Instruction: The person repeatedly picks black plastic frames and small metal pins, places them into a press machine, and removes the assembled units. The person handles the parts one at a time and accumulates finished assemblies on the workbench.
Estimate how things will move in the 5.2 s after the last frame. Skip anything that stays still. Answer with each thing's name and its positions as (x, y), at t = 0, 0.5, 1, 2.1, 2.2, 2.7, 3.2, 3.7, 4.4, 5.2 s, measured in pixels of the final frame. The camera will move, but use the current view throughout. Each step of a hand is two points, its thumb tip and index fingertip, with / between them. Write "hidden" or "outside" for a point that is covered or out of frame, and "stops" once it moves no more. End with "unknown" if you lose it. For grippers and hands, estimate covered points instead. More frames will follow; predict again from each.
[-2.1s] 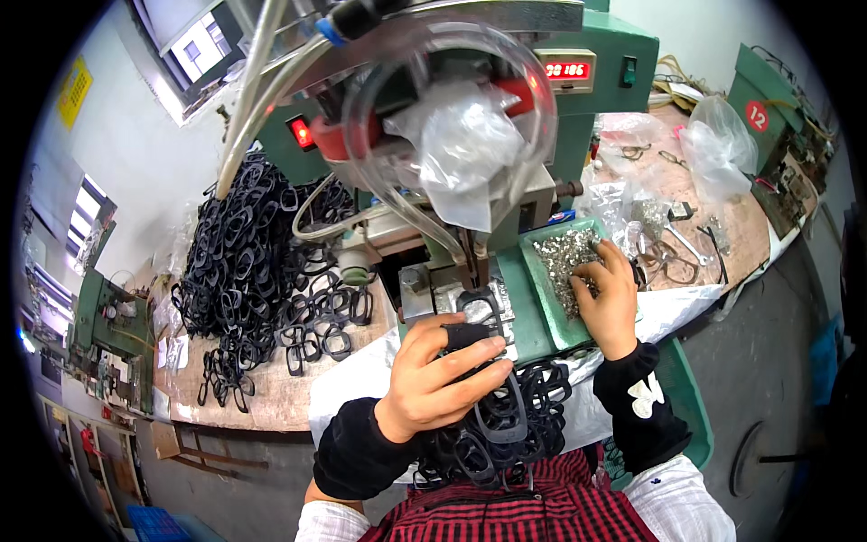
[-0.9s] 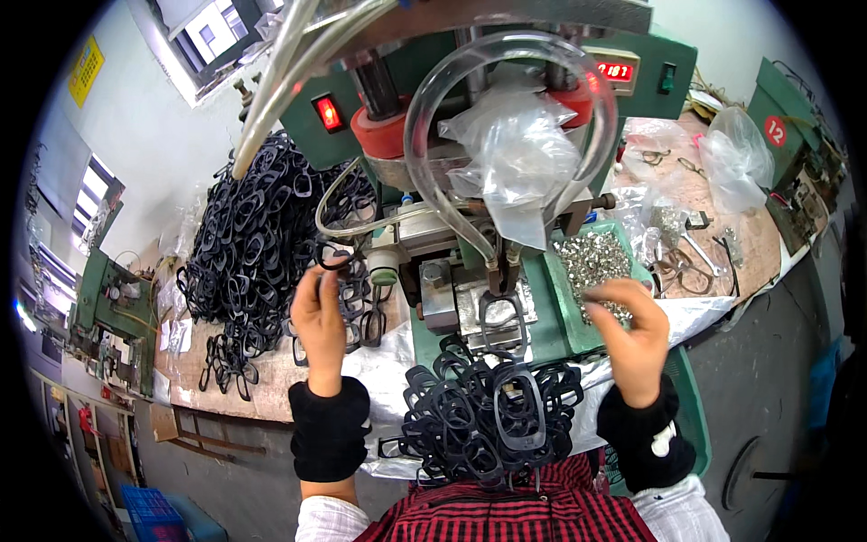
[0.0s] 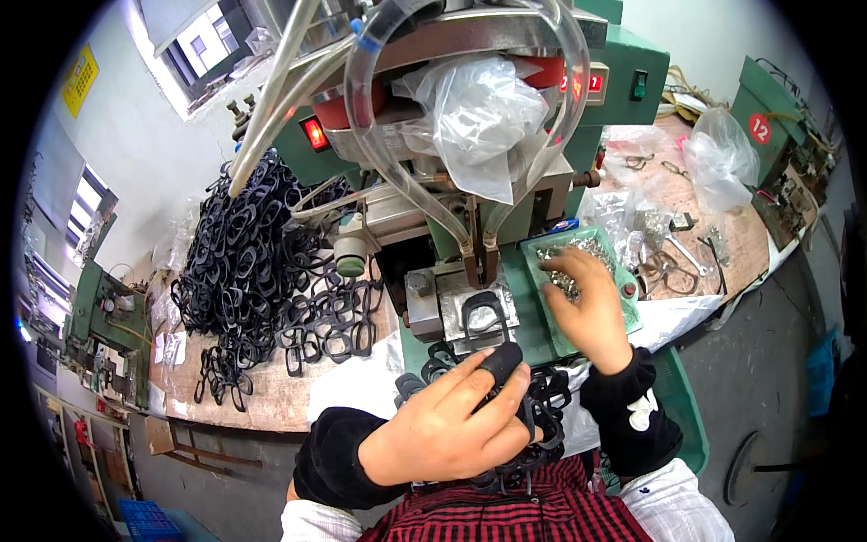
black plastic eyeglass frame: (496, 350) (497, 368) (490, 368) hidden hidden hidden hidden hidden hidden hidden
black plastic eyeglass frame: hidden hidden hidden (273, 357) (335, 380) (496, 371) (499, 369) (499, 369) (499, 369) hidden
black plastic eyeglass frame: hidden hidden hidden hidden hidden hidden hidden (320, 271) (300, 312) (497, 372)
left hand: (531, 433)/(489, 424) (519, 455)/(493, 427) (350, 314)/(362, 297) (241, 397)/(236, 366) (335, 406)/(316, 390) (487, 380)/(511, 367) (332, 266)/(325, 255) (314, 271)/(317, 270) (287, 326)/(287, 303) (493, 390)/(513, 372)
right hand: (550, 291)/(551, 266) (600, 287)/(598, 278) (574, 269)/(578, 259) (493, 296)/(510, 251) (497, 315)/(507, 259) (565, 294)/(568, 287) (591, 266)/(592, 260) (625, 320)/(628, 313) (490, 296)/(507, 249) (592, 286)/(595, 279)

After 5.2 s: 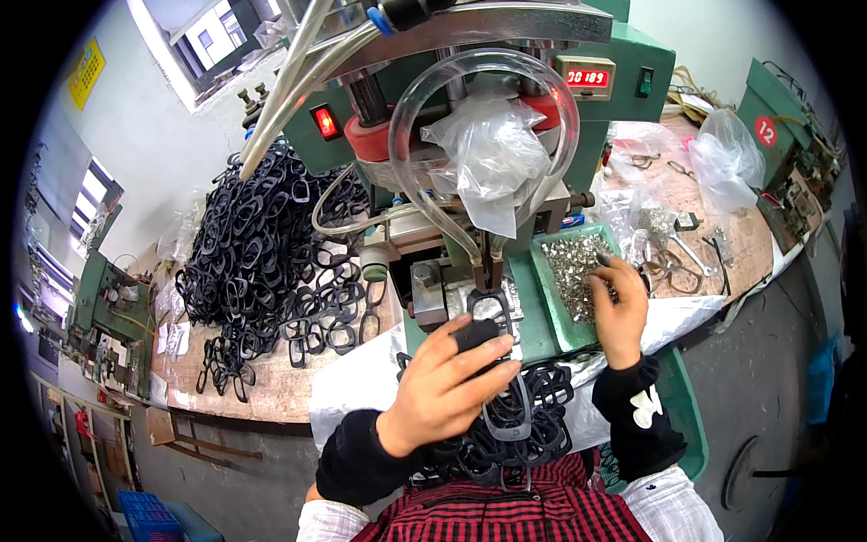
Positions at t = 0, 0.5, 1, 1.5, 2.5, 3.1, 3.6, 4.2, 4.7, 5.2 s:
black plastic eyeglass frame: hidden hidden hidden (331, 296) (453, 359) (495, 362) (495, 362) hidden hidden hidden
black plastic eyeglass frame: hidden hidden hidden hidden hidden (386, 224) (350, 291) (479, 360) (497, 349) (499, 362)
left hand: (496, 383)/(516, 365) (373, 313)/(378, 304) (361, 310)/(371, 299) (319, 296)/(324, 291) (458, 380)/(469, 363) (391, 242)/(386, 232) (354, 291)/(346, 300) (499, 423)/(484, 424) (528, 378)/(519, 384) (238, 356)/(230, 350)
right hand: (595, 282)/(598, 275) (575, 263)/(579, 252) (593, 312)/(594, 301) (505, 284)/(524, 248) (572, 269)/(576, 257) (602, 272)/(602, 262) (545, 284)/(544, 268) (500, 314)/(504, 255) (572, 274)/(576, 264) (627, 276)/(621, 265)

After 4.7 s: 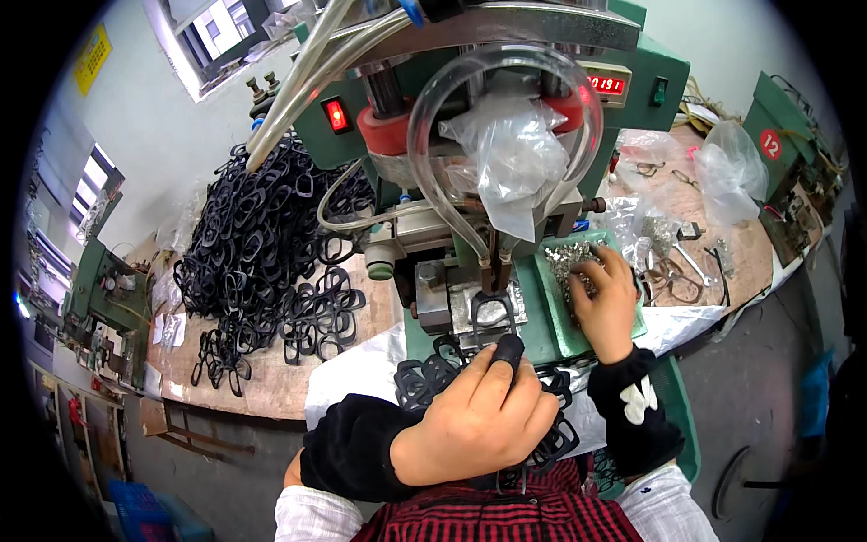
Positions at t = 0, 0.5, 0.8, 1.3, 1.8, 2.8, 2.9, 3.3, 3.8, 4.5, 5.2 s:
black plastic eyeglass frame: hidden hidden hidden (308, 290) (328, 277) (504, 366) (504, 366) (504, 366) (504, 366) hidden hidden
black plastic eyeglass frame: hidden hidden hidden hidden hidden hidden hidden hidden (320, 262) (499, 367) (503, 370)
left hand: (531, 385)/(521, 391) (236, 352)/(228, 346) (311, 306)/(300, 308) (304, 291)/(305, 299) (332, 290)/(329, 273) (273, 368)/(270, 356) (243, 327)/(234, 312) (324, 290)/(318, 288) (325, 272)/(320, 273) (501, 381)/(519, 367) (280, 306)/(278, 294)
right hand: (576, 280)/(580, 270) (631, 285)/(626, 273) (587, 276)/(588, 267) (545, 292)/(557, 259) (497, 297)/(522, 242) (602, 279)/(603, 271) (598, 280)/(600, 273) (631, 324)/(635, 317) (517, 286)/(532, 252) (577, 294)/(582, 276) (607, 276)/(606, 265)

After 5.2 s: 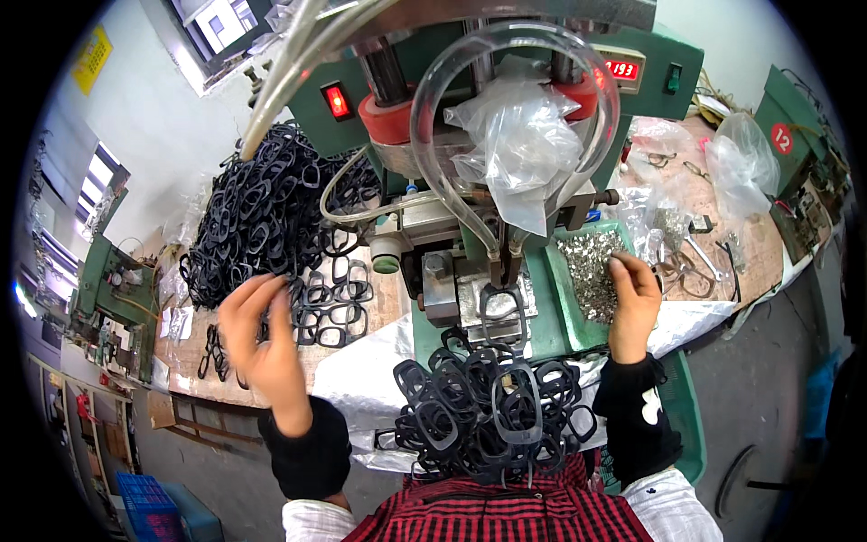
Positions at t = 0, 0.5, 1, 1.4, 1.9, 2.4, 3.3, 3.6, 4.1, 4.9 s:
black plastic eyeglass frame: hidden (335, 288) (341, 291) (351, 373) (506, 362) (505, 364) (505, 364) hidden hidden hidden
black plastic eyeglass frame: hidden hidden hidden hidden hidden hidden (349, 285) (311, 305) (510, 361) (509, 363)
left hand: (280, 300)/(278, 288) (346, 278)/(341, 280) (328, 285)/(329, 277) (351, 402)/(348, 379) (505, 378)/(527, 364) (304, 270)/(301, 262) (341, 281)/(346, 273) (305, 321)/(304, 297) (505, 372)/(528, 364) (301, 290)/(298, 272)
right hand: (616, 267)/(615, 256) (645, 321)/(647, 312) (519, 282)/(540, 237) (511, 299)/(525, 246) (595, 284)/(598, 277) (603, 261)/(605, 249) (518, 278)/(533, 247) (507, 283)/(531, 236) (597, 289)/(604, 274) (601, 266)/(601, 255)

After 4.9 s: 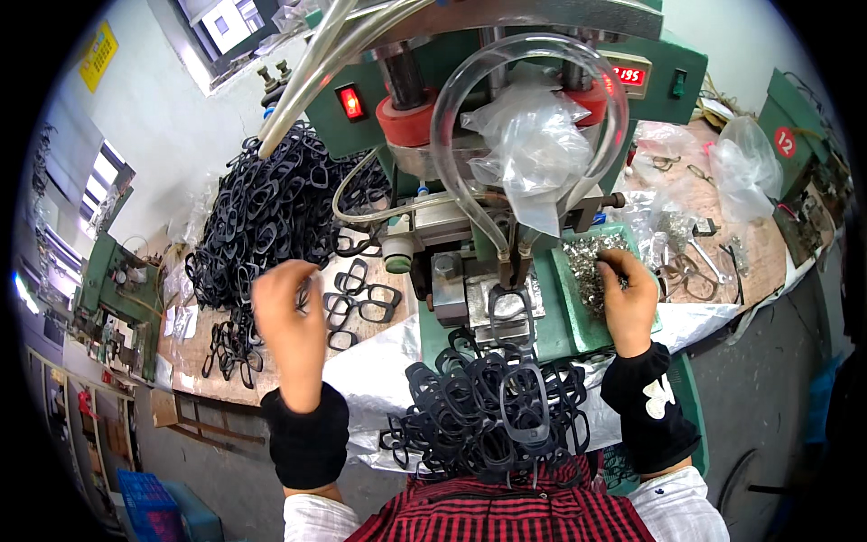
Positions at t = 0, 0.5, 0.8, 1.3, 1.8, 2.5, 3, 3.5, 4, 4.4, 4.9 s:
black plastic eyeglass frame: (344, 294) (340, 287) (339, 298) (348, 360) (362, 325) (514, 364) (514, 363) (514, 363) (514, 363) hidden hidden
black plastic eyeglass frame: hidden hidden hidden hidden hidden (351, 247) (350, 245) (344, 263) (317, 286) (499, 359) (531, 358)
left hand: (309, 291)/(306, 273) (336, 291)/(333, 274) (335, 292)/(343, 288) (342, 368)/(351, 327) (409, 315)/(411, 295) (495, 396)/(517, 376) (333, 240)/(329, 226) (356, 244)/(362, 252) (287, 299)/(290, 283) (479, 392)/(498, 382) (499, 387)/(515, 372)
right hand: (605, 269)/(606, 258) (620, 322)/(620, 312) (526, 277)/(537, 252) (519, 282)/(524, 260) (528, 316)/(549, 243) (584, 276)/(584, 264) (600, 272)/(600, 263) (614, 319)/(618, 310) (517, 285)/(538, 252) (560, 296)/(557, 266) (606, 283)/(609, 276)

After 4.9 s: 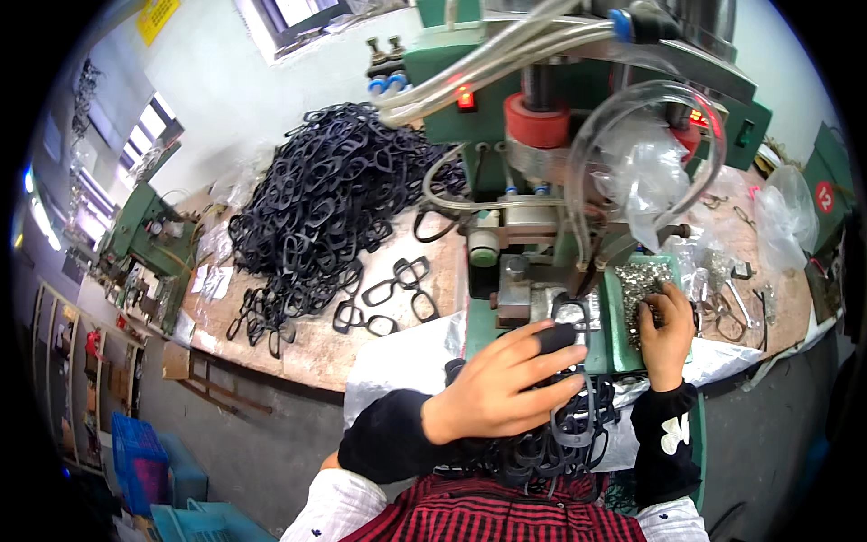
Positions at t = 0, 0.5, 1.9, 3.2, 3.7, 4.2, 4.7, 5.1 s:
black plastic eyeglass frame: (572, 369) (549, 370) hidden hidden hidden hidden hidden hidden
black plastic eyeglass frame: (366, 321) (361, 320) (552, 363) (560, 371) (560, 371) hidden hidden hidden
black plastic eyeglass frame: hidden hidden hidden (382, 279) (410, 286) (426, 294) (452, 289) (568, 367)
left hand: (547, 390)/(568, 377) (352, 306)/(341, 312) (546, 387)/(565, 378) (384, 288)/(389, 275) (397, 278)/(410, 277) (421, 307)/(429, 276) (481, 299)/(487, 283) (557, 380)/(586, 369)
right hand: (649, 308)/(654, 302) (647, 283)/(650, 273) (613, 308)/(619, 283) (666, 325)/(667, 316) (598, 287)/(602, 275) (572, 296)/(587, 262) (584, 326)/(610, 259) (647, 311)/(653, 303)

